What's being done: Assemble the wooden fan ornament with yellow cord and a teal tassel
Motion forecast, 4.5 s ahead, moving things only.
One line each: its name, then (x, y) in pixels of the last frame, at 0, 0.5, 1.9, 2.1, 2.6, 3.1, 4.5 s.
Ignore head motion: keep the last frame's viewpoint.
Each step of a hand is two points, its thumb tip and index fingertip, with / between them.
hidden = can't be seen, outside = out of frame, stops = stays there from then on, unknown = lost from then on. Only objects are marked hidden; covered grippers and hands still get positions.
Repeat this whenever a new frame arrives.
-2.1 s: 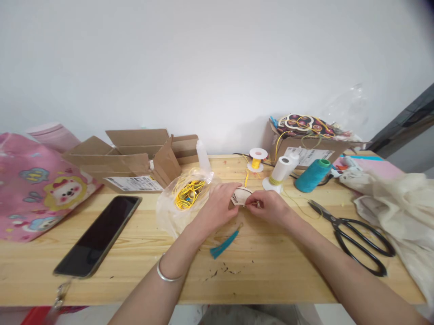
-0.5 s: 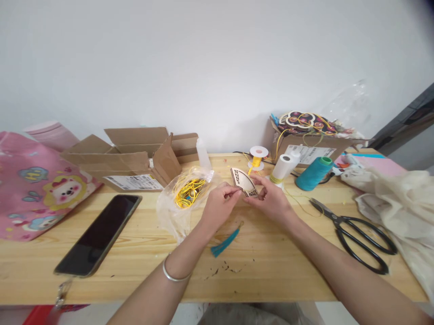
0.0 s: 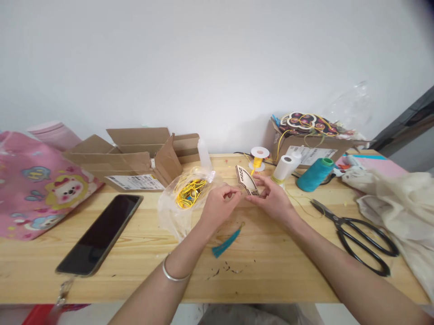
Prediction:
wooden fan ornament: (247, 181) (247, 184) (244, 188) (252, 194) (248, 193) (246, 189) (244, 193)
braided yellow cord: (253, 171) (256, 175) (255, 178) (255, 179) (257, 176) (255, 178) (252, 178)
left hand: (239, 193)/(242, 196) (243, 196)/(247, 202) (252, 199)/(253, 193) (248, 195)/(248, 191) (245, 193)/(244, 189) (248, 196)/(247, 191) (243, 191)/(244, 189)
right hand: (247, 196)/(252, 176) (246, 196)/(253, 177) (250, 196)/(244, 187) (256, 188)/(251, 178) (246, 200)/(242, 186) (243, 200)/(239, 204) (247, 194)/(243, 199)

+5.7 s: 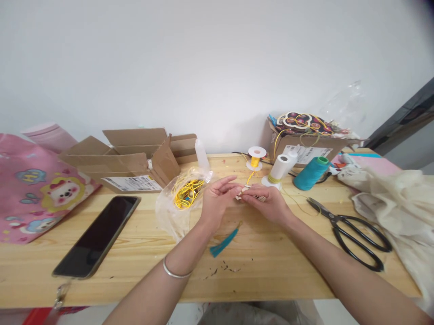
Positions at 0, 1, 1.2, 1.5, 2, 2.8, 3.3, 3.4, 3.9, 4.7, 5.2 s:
wooden fan ornament: (242, 192) (249, 200) (260, 198) (244, 199) (235, 191) (237, 189) (236, 187) (241, 190) (248, 200) (248, 205) (245, 196)
braided yellow cord: (250, 177) (252, 187) (253, 184) (255, 181) (258, 184) hidden hidden hidden hidden hidden hidden
left hand: (238, 187)/(235, 175) (242, 189)/(243, 192) (249, 194)/(254, 212) (249, 207)/(251, 205) (240, 196)/(242, 194) (238, 197)/(236, 198) (229, 191)/(236, 188) (232, 188)/(237, 186) (239, 190)/(242, 190) (241, 193)/(242, 195) (243, 195)/(243, 196)
right hand: (243, 196)/(238, 198) (254, 187)/(254, 188) (250, 196)/(247, 197) (241, 215)/(237, 216) (239, 213)/(235, 215) (237, 207)/(234, 208) (237, 196)/(236, 198) (238, 194)/(237, 195) (243, 190)/(242, 189) (241, 193)/(239, 189) (244, 197)/(240, 198)

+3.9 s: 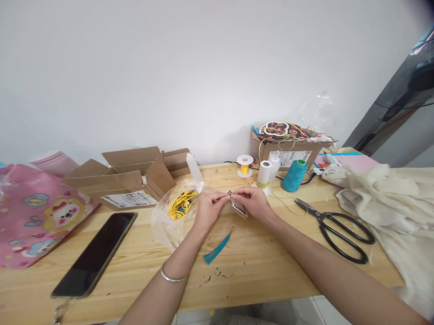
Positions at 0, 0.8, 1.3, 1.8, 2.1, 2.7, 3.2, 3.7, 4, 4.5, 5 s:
left hand: (229, 198)/(232, 197) (230, 200)/(232, 202) (232, 202)/(233, 203) (232, 201)/(232, 202) (229, 197)/(231, 198) (231, 198)/(236, 199) (230, 197)/(230, 199) (225, 197)/(226, 195) (225, 200)/(229, 196) (225, 199)/(224, 195) (223, 197)/(222, 192)
right hand: (231, 197)/(231, 196) (230, 200)/(229, 197) (234, 204)/(231, 205) (236, 201)/(235, 204) (235, 198)/(232, 196) (234, 198)/(231, 201) stops

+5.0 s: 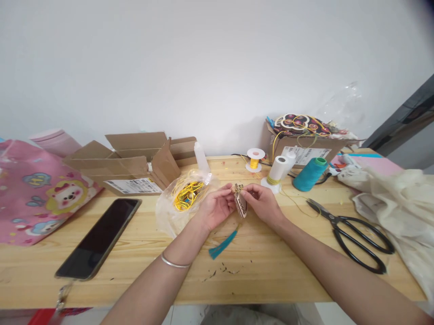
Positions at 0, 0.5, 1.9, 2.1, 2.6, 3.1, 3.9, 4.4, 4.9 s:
wooden fan ornament: (241, 202) (243, 200) (244, 201) (244, 201) (245, 203) (241, 202) (246, 205) (246, 206) (249, 206)
braided yellow cord: hidden hidden hidden hidden (282, 214) (282, 215) (283, 212) (274, 211) (264, 211)
left hand: (232, 191)/(231, 185) (240, 197)/(236, 187) (239, 193)/(241, 191) (238, 193)/(242, 190) (236, 196)/(241, 192) (232, 197)/(236, 195) (242, 195)/(239, 196) (242, 196)/(242, 196) (247, 201)/(247, 196)
right hand: (241, 191)/(241, 195) (242, 191)/(243, 194) (241, 191)/(242, 195) (242, 191)/(242, 195) (242, 192)/(241, 195) (239, 194)/(239, 197) (240, 194)/(239, 196) (243, 192)/(244, 195) (253, 183)/(255, 185)

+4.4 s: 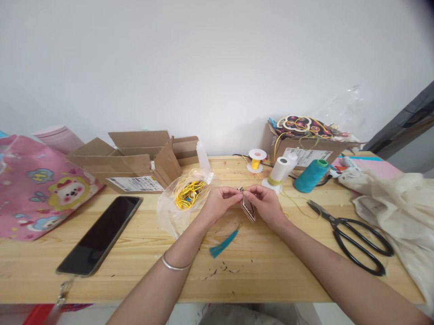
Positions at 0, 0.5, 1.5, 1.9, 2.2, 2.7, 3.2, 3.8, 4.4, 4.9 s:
wooden fan ornament: (248, 206) (251, 206) (248, 194) (247, 196) (248, 194) (240, 210) (252, 223) (254, 210) (255, 212) (256, 216)
braided yellow cord: (275, 212) (266, 211) (269, 214) (270, 216) (263, 223) (249, 235) (238, 261) (238, 242) (236, 243) (238, 248)
left hand: (243, 196)/(243, 196) (248, 201)/(248, 196) (241, 191)/(242, 186) (237, 187)/(239, 190) (235, 186)/(237, 188) (239, 189)/(242, 193) (254, 204)/(258, 204) (258, 207)/(260, 201) (256, 204)/(258, 201) (258, 202)/(262, 200)
right hand: (244, 192)/(245, 195) (255, 183)/(257, 185) (249, 185)/(250, 174) (248, 189)/(248, 178) (251, 188)/(251, 174) (244, 193)/(243, 180) (245, 193)/(242, 194) (258, 182)/(254, 184) (257, 184)/(255, 188) (255, 191)/(256, 199)

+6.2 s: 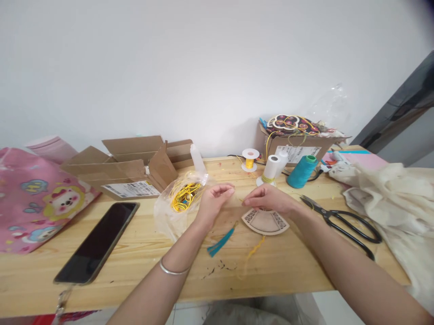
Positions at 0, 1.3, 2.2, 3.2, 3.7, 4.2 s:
wooden fan ornament: (265, 221) (255, 220) (255, 223) (252, 224) (245, 221) (243, 222)
braided yellow cord: (252, 254) (255, 261) (255, 265) (245, 265) (252, 255) (251, 258)
teal tassel: (221, 242) (229, 204) (225, 205) hidden hidden hidden
left hand: (234, 191)/(235, 190) (236, 191)/(237, 188) (239, 193)/(236, 196) (244, 194)/(251, 195) (241, 193)/(243, 194) (241, 193)/(243, 195)
right hand: (244, 203)/(247, 209) (242, 191)/(238, 195) (241, 197)/(237, 201) (243, 196)/(234, 196) (274, 165)/(283, 177) (286, 164)/(287, 155)

